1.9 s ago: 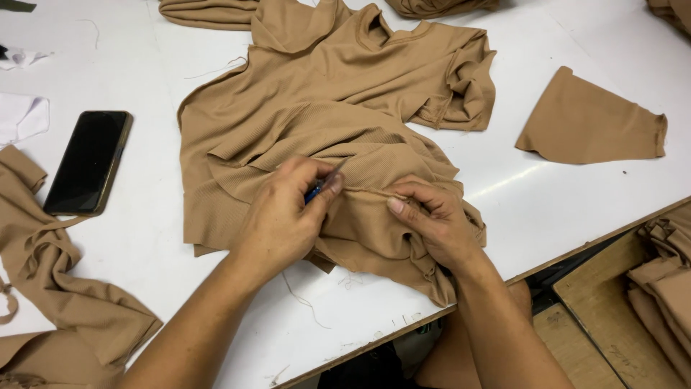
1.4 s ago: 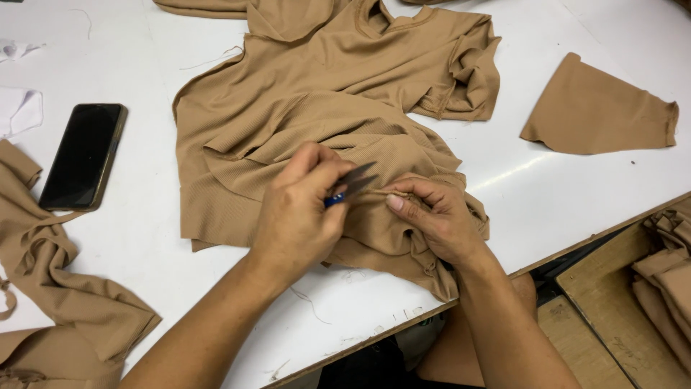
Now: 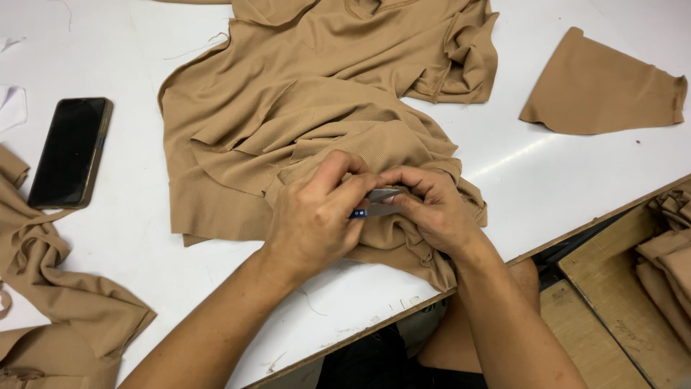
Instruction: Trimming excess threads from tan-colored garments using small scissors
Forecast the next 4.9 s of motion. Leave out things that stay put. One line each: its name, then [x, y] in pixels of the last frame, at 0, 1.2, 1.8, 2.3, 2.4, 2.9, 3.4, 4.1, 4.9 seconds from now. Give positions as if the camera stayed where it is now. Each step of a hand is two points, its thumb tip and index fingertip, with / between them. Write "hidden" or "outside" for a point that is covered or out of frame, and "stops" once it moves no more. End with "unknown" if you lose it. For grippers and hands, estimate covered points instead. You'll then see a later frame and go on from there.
small blue-handled thread snips: [374, 203] [365, 234] [363, 213] [366, 212] [369, 210] [383, 217] [365, 205] [316, 172] [384, 234]
tan ribbed shirt with labels: [348, 151] [348, 155] [348, 154] [344, 155] [345, 156] [349, 151] [367, 150] [369, 146] [372, 154]
tan sleeve piece with sticker: [389, 240] [407, 250] [414, 252] [415, 249] [416, 250] [426, 232] [432, 211] [416, 201] [442, 222]
left hand: [364, 194]/[377, 178] [369, 231]/[378, 225] [390, 211]/[385, 222] [392, 209]/[384, 216] [392, 211]/[383, 218] [382, 229]/[380, 222] [375, 218]/[358, 200] [346, 173]/[339, 177] [413, 225]/[396, 207]
right hand: [388, 198]/[371, 185] [382, 209]/[382, 218] [398, 227]/[388, 218] [393, 228]/[396, 222] [389, 230]/[393, 226] [404, 208]/[400, 201] [451, 160]/[442, 149] [491, 190]/[493, 168] [496, 226]/[497, 227]

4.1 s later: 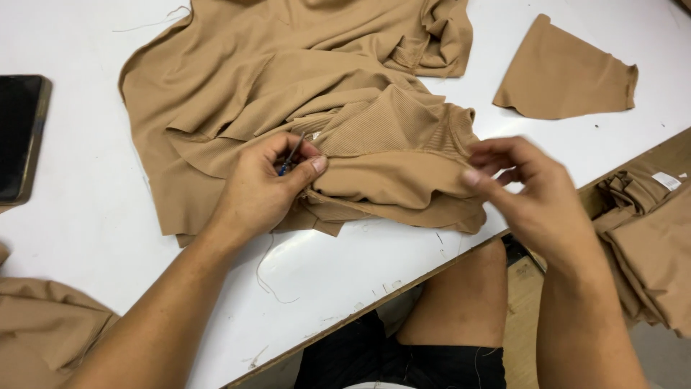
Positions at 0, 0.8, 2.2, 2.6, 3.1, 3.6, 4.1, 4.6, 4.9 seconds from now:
small blue-handled thread snips: [290, 158] [365, 220] [345, 211] [347, 208] [386, 232] [338, 217] [295, 203] [279, 163] [288, 156]
tan ribbed shirt with labels: [345, 130] [349, 139] [348, 133] [354, 126] [346, 134] [348, 140] [348, 143] [339, 125] [334, 128]
tan sleeve piece with sticker: [394, 186] [420, 206] hidden hidden hidden hidden hidden hidden hidden
left hand: [323, 159]/[315, 163] [393, 210]/[376, 192] [351, 214]/[353, 200] [367, 205]/[358, 177] [393, 237]/[387, 207] [395, 234]/[399, 208] [321, 226]/[305, 195] [294, 164]/[291, 145] [303, 160]/[298, 145]
right hand: [466, 173]/[468, 152] [470, 209]/[471, 210] [564, 353]/[568, 342] [444, 247]/[465, 220] [531, 309]/[518, 297] [458, 387]/[447, 376] [432, 378]/[414, 345] [339, 204]/[319, 191] [337, 204]/[328, 209]

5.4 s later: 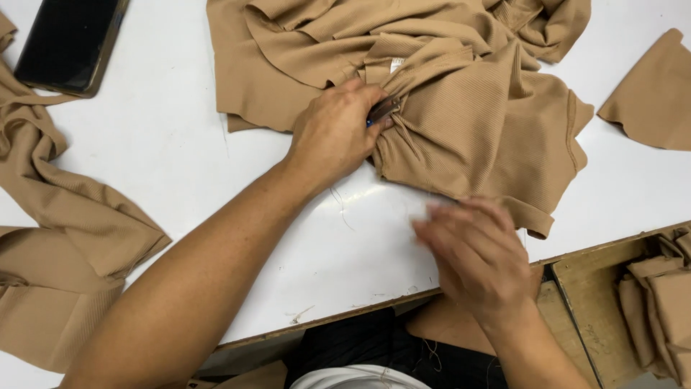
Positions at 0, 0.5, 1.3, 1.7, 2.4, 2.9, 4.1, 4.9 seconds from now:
small blue-handled thread snips: [381, 111] [371, 102] [380, 110] [425, 200] [434, 181] [445, 228] [445, 187] [444, 183]
tan ribbed shirt with labels: [443, 103] [437, 108] [446, 113] [456, 109] [467, 108] [466, 115] [462, 99] [463, 102]
left hand: [390, 118]/[381, 106] [381, 109]/[375, 98] [390, 119]/[391, 94] [441, 214]/[443, 191] [448, 189]/[422, 184] [435, 226]/[463, 203] [468, 186]/[461, 194] [468, 187]/[462, 173]
right hand: [420, 233]/[418, 226] outside [523, 330]/[501, 328] [490, 247]/[513, 233] [534, 346]/[546, 372] [433, 355]/[448, 341] [466, 202]/[470, 190] [467, 197]/[459, 192]

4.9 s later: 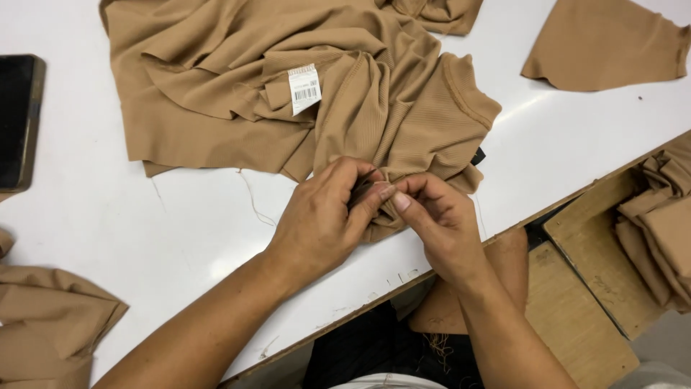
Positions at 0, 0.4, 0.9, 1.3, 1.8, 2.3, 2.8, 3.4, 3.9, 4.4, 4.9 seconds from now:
small blue-handled thread snips: [362, 190] [407, 247] [395, 209] [396, 209] [395, 207] [348, 216] [345, 190] [397, 205] stops
left hand: [384, 189]/[377, 176] [420, 250]/[411, 184] [396, 221]/[390, 176] [397, 222]/[393, 177] [394, 221]/[392, 178] [396, 209]/[376, 166] [371, 184]/[368, 187] [396, 220]/[394, 174] [394, 224]/[393, 179] stops
right hand: [396, 196]/[390, 192] [410, 188]/[405, 189] [408, 201]/[410, 190] [406, 204]/[408, 191] [403, 203]/[403, 193] [398, 207]/[398, 203] [390, 215]/[401, 185] [413, 194]/[408, 195] stops

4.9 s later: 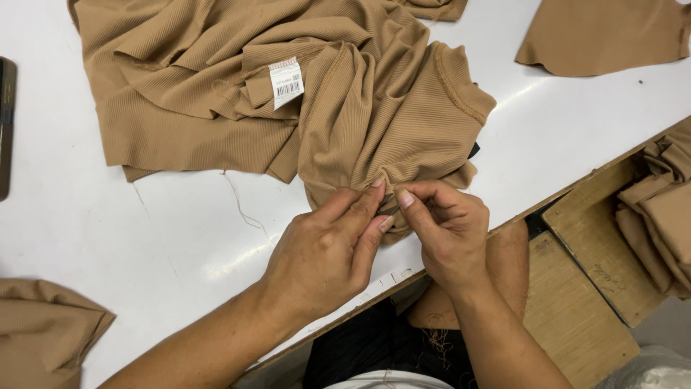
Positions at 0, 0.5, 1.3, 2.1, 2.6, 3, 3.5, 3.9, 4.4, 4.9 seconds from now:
small blue-handled thread snips: [385, 206] [384, 208] [216, 120] [282, 157] [199, 114] [404, 253] [385, 186] [491, 267] outside [382, 33]
tan ribbed shirt with labels: [352, 97] [352, 96] [335, 110] [343, 115] [330, 114] stops
tan sleeve piece with sticker: hidden hidden [410, 213] [392, 209] [480, 234] [500, 247] [478, 246] [597, 293] outside outside
left hand: [383, 225]/[383, 179] [385, 223]/[379, 178] [262, 134]/[275, 124] [306, 147]/[287, 115] [237, 122]/[224, 93] [394, 253]/[415, 235] [417, 176]/[415, 183] [546, 285]/[525, 283] outside [430, 33]/[423, 17]
right hand: [403, 194]/[398, 192] [398, 200]/[392, 194] [450, 202]/[445, 197] [403, 231]/[427, 184] [590, 195]/[575, 195] [621, 212]/[592, 216] [590, 273]/[565, 174] [630, 305]/[651, 204] outside [643, 94]/[659, 63]

